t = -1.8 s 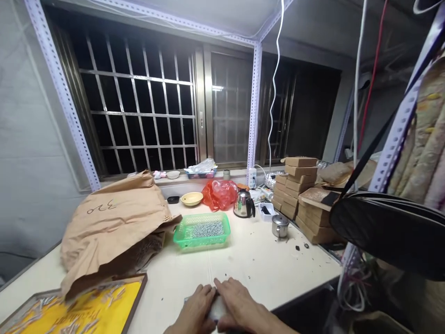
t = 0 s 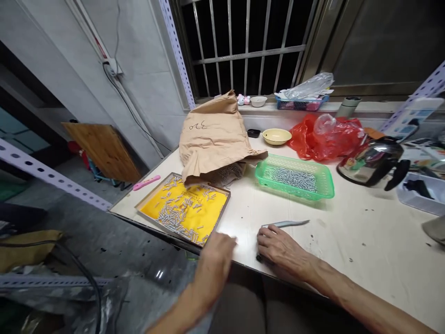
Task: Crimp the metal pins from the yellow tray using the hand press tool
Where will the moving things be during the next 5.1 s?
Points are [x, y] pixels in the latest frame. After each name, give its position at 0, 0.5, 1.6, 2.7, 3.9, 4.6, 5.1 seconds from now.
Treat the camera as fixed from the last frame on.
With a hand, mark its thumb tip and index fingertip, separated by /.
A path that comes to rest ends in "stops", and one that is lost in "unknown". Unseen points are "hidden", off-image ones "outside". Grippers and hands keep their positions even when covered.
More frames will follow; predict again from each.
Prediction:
silver hand press pliers: [274, 239] [279, 244] [283, 240] [280, 241] [278, 243] [280, 244] [294, 243]
small metal pin: hidden hidden [268, 241] [265, 246] [265, 251] hidden hidden
left hand: [236, 248]/[242, 250] [202, 223]/[201, 229] [277, 241]/[262, 244] [271, 244]/[258, 250] [275, 255]/[260, 256] [275, 251]/[275, 243] [287, 252]/[294, 231]
right hand: [264, 250]/[265, 256] [298, 176]/[294, 175] [303, 260]/[291, 251] [304, 259]/[292, 253] [288, 258]/[284, 218] [288, 254]/[286, 228] [299, 260]/[300, 233]

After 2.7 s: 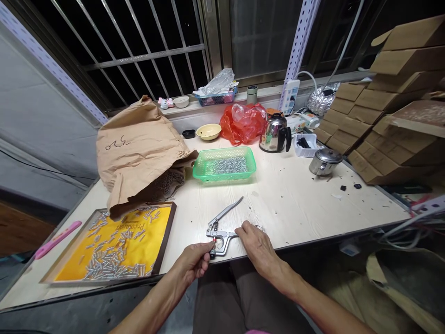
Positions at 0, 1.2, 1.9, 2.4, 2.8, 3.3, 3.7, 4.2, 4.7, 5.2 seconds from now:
silver hand press pliers: [225, 233] [224, 236] [224, 236] [237, 228] [239, 232] [238, 230] [226, 237] [223, 237] [221, 245] [222, 237]
left hand: [218, 240]/[210, 251] [221, 249]/[213, 257] [221, 245]/[221, 238] [233, 239]/[235, 218] [237, 237]/[238, 230] [240, 240]/[242, 226] [256, 258]/[256, 241] [234, 284]/[237, 268] [136, 248]/[141, 248] [142, 238]/[142, 244]
right hand: [247, 237]/[239, 237] [235, 244]/[226, 210] [234, 240]/[228, 218] [244, 240]/[240, 217] [243, 237]/[243, 230] [244, 230]/[244, 221] [242, 207]/[243, 207] [211, 256]/[215, 261] [221, 163]/[218, 160] [241, 248]/[234, 243]

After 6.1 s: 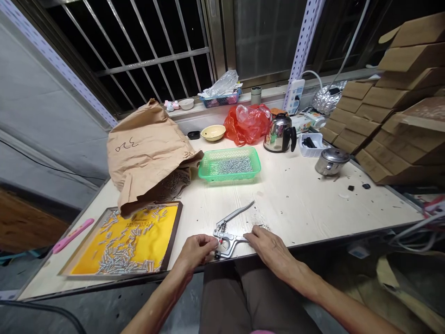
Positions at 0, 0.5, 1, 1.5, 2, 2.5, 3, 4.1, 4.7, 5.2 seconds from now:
silver hand press pliers: [232, 237] [232, 235] [232, 236] [232, 235] [232, 235] [243, 232] [240, 226] [229, 232] [223, 232] [219, 244]
left hand: [223, 240]/[218, 245] [226, 240]/[219, 251] [226, 246]/[215, 254] [228, 246]/[214, 255] [222, 242]/[217, 250] [240, 241]/[245, 221] [244, 229]/[242, 219] [255, 251]/[255, 235] [188, 262]/[195, 256] [147, 233]/[151, 236]
right hand: [255, 241]/[248, 243] [254, 240]/[248, 242] [250, 249]/[243, 213] [245, 247]/[236, 213] [245, 242]/[236, 221] [247, 242]/[240, 212] [246, 229]/[247, 221] [241, 204]/[242, 206] [213, 255]/[214, 257] [226, 163]/[227, 158]

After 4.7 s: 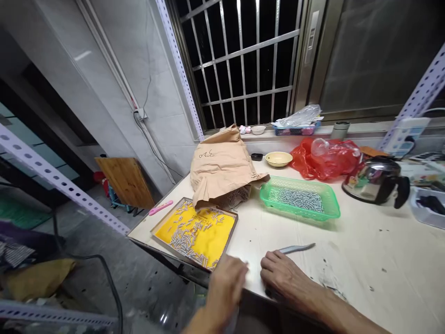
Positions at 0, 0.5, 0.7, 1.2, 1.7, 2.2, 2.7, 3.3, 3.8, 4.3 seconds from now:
silver hand press pliers: [281, 262] [282, 272] [282, 272] [282, 272] [282, 272] [282, 272] [287, 270] stops
small metal pin: hidden hidden hidden [214, 229] [205, 240] [223, 257] [275, 275] [274, 273] [273, 275] [275, 277]
left hand: [246, 272]/[251, 270] [209, 226]/[210, 230] [209, 227]/[210, 229] [217, 230]/[214, 231] [207, 240]/[203, 242] [224, 254]/[221, 253] [280, 276]/[274, 279] [283, 279]/[272, 279] [282, 283]/[269, 280] [286, 285]/[269, 281]
right hand: [266, 281]/[268, 284] [304, 190]/[304, 186] [299, 212]/[295, 203] [225, 231]/[222, 228] [205, 231]/[205, 241] [250, 243]/[241, 235] [324, 296]/[314, 287] [327, 292]/[316, 291] [327, 292]/[317, 290] [307, 293]/[295, 241]

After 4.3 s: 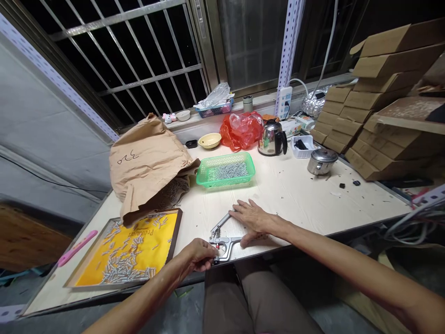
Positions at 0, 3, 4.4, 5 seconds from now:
small metal pin: hidden hidden [132, 253] [184, 241]
left hand: [225, 253]/[215, 257] [171, 242]/[176, 250] [131, 251]/[130, 251] [186, 244]/[185, 240]
right hand: [242, 248]/[230, 212] [252, 252]/[242, 239] [133, 250]/[141, 252] [224, 244]/[219, 244]

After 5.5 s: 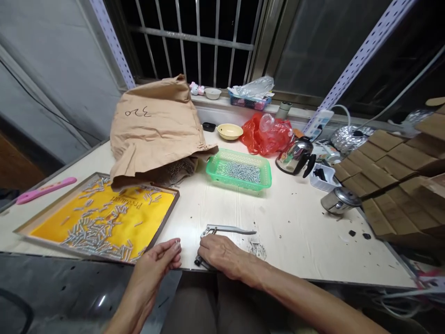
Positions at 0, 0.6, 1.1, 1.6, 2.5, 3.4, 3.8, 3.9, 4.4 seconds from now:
silver hand press pliers: [218, 243] [225, 240] [225, 244] [227, 245] [224, 248] [227, 245] stops
small metal pin: [179, 242] [207, 249] [209, 252] hidden hidden hidden hidden hidden hidden
small metal pin: hidden hidden hidden hidden hidden [208, 242] [214, 246] [214, 246] [214, 252]
left hand: [185, 249]/[179, 243] [207, 253]/[209, 251] [207, 258]/[210, 256] [213, 266]/[219, 262] [222, 278]/[228, 273] [213, 241]/[207, 244] [222, 245]/[212, 250] [224, 246]/[211, 252] [222, 255]/[209, 257]
right hand: [208, 258]/[205, 260] [210, 247]/[210, 250] [220, 234]/[215, 237] [247, 228]/[241, 228] [222, 237]/[221, 237] [249, 191]/[245, 183] [249, 261]/[244, 257] [249, 257]/[245, 258] [251, 257]/[248, 261]

